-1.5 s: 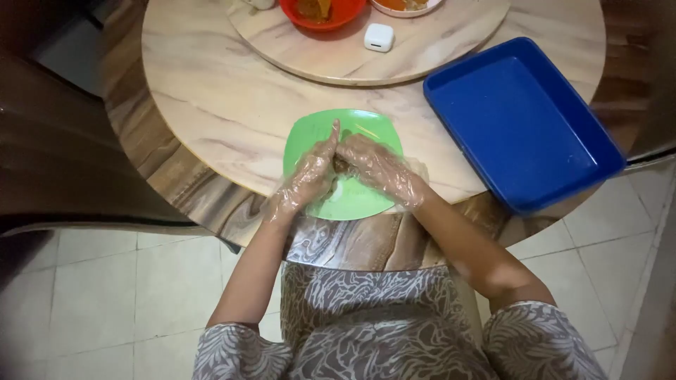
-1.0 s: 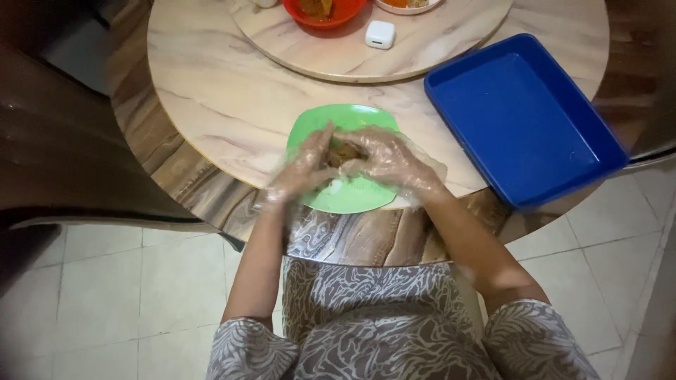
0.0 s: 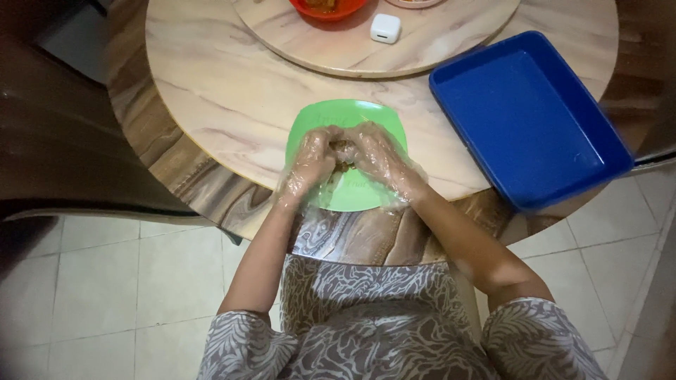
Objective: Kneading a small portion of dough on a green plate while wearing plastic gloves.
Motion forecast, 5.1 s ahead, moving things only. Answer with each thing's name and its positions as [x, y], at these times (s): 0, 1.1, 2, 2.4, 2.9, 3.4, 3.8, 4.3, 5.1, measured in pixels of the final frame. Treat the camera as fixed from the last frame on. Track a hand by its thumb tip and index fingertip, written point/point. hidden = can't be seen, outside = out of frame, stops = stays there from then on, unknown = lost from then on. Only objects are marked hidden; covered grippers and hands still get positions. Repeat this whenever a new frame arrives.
brown dough lump: [343, 153] [354, 157] [332, 154] [332, 155] [332, 158] [337, 160] [347, 155] [370, 166] [379, 168]
green plate with apple print: [346, 155] [346, 155] [346, 155] [346, 155] [346, 155] [346, 155] [346, 155] [346, 155] [365, 165]
left hand: [334, 147]/[350, 136] [335, 166]/[345, 138] [335, 174]/[340, 136] [333, 172]/[340, 145] [331, 167]/[339, 157] [341, 163]/[341, 152] [355, 166]/[355, 147] [370, 167]/[378, 152] [368, 171]/[371, 156]
right hand: [335, 148]/[328, 146] [402, 73]/[407, 69] [357, 169]/[340, 145] [353, 157]/[347, 152] [353, 158]/[349, 155] [352, 151]/[346, 153] [362, 172]/[347, 155] [384, 156]/[373, 131] [404, 126]/[391, 109]

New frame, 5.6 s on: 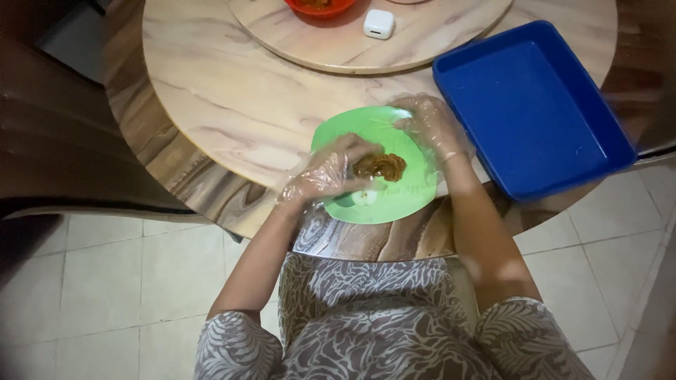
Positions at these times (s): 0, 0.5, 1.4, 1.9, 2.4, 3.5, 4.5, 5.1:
brown dough lump: [379, 167] [381, 160] [359, 161] [346, 162] [351, 148] [357, 146] [357, 154] [361, 151]
left hand: [375, 185]/[380, 149] [365, 176]/[371, 149] [363, 178]/[364, 158] [358, 150]/[361, 130] [357, 166]/[360, 140] [355, 147]/[349, 139] [360, 174]/[351, 155] [358, 169]/[356, 151]
right hand: [396, 125]/[392, 106] [405, 111]/[401, 108] [336, 79]/[339, 58] [354, 180]/[332, 125] [354, 145]/[357, 148] [359, 173]/[343, 135] [367, 158]/[359, 151] [358, 172]/[342, 124]

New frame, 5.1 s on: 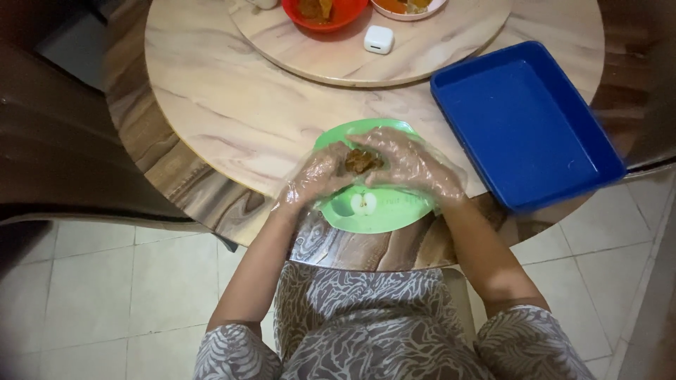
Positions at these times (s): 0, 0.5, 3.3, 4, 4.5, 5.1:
brown dough lump: [361, 161] [349, 161] [348, 160] [356, 157] [355, 156] [363, 149]
left hand: [358, 179]/[356, 161] [351, 180]/[354, 146] [266, 38]/[255, 15] [349, 169]/[351, 156] [358, 160]/[354, 156] [359, 154]/[356, 153]
right hand: [360, 182]/[344, 135] [362, 172]/[352, 159] [371, 157]/[362, 154] [366, 163]/[364, 159] [350, 165]/[359, 158] [357, 158]/[361, 145]

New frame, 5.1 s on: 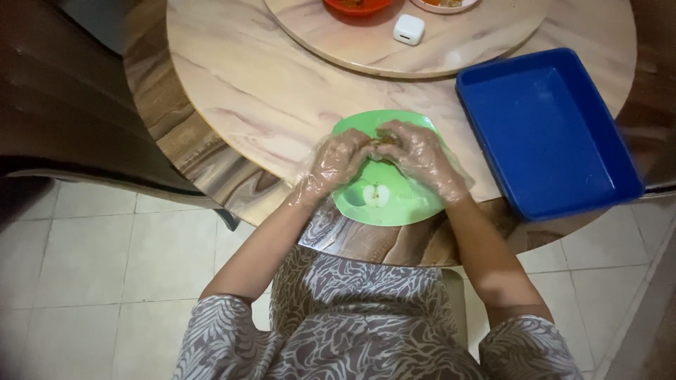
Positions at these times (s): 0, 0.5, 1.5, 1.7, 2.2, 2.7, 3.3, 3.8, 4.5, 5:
brown dough lump: [380, 144] [378, 155] [376, 161] [377, 161] [369, 153] [361, 158] [363, 152] [374, 157] [379, 165] [374, 163]
left hand: [375, 148]/[371, 146] [388, 175]/[376, 145] [374, 172]/[365, 167] [374, 174]/[365, 170] [389, 162]/[370, 164] [317, 26]/outside [350, 33]/[363, 7] [366, 176]/[374, 143] [372, 182]/[367, 155] [372, 176]/[367, 161]
right hand: [374, 151]/[379, 139] [384, 183]/[371, 133] [374, 172]/[365, 146] [376, 171]/[369, 149] [370, 171]/[365, 158] [386, 159]/[372, 145] [381, 160]/[376, 159] [375, 162]/[375, 164] [378, 180]/[375, 163] [384, 174]/[382, 165]

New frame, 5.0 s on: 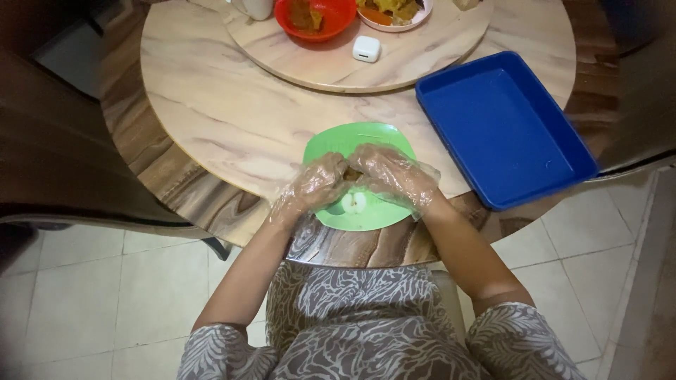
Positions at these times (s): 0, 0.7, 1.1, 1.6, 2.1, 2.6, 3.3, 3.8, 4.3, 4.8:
left hand: [352, 186]/[346, 173] [354, 187]/[347, 176] [353, 185]/[348, 177] [353, 184]/[346, 175] [354, 187]/[349, 176] [355, 187]/[349, 176] [353, 183]/[347, 172] [360, 179]/[356, 168] [356, 175]/[353, 171] [363, 186]/[350, 157]
right hand: [361, 181]/[358, 174] [360, 181]/[358, 171] [355, 179]/[354, 181] [351, 179]/[350, 179] [361, 181]/[360, 179] [381, 155]/[363, 143] [362, 178]/[355, 171] [359, 176]/[361, 171] [367, 187]/[359, 166] [345, 198]/[340, 160]

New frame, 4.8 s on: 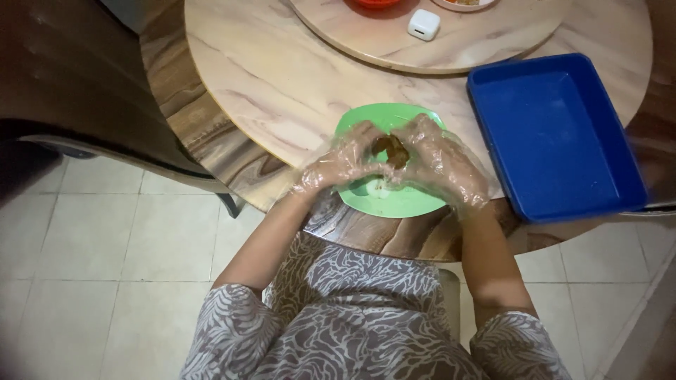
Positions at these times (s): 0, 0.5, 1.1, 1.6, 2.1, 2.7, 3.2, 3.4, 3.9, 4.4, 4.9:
brown dough lump: [392, 150] [389, 158] [385, 158] [384, 163] [384, 160] [387, 166] [396, 148] [376, 148] [385, 151] [397, 154] [361, 137]
left hand: [396, 170]/[386, 138] [394, 178]/[391, 150] [388, 173]/[394, 151] [378, 175]/[382, 156] [380, 161]/[384, 157] [375, 169]/[376, 155] [386, 136]/[387, 142] [375, 129]/[375, 132] [393, 170]/[389, 136] [363, 144]/[363, 113] [355, 112]/[359, 91]
right hand: [377, 179]/[378, 139] [391, 169]/[390, 156] [390, 166]/[394, 155] [385, 180]/[387, 165] [384, 162]/[386, 157] [400, 176]/[398, 164] [405, 164]/[421, 153] [401, 171]/[388, 137] [400, 159]/[397, 155] [411, 135]/[402, 137] [359, 151]/[354, 133]

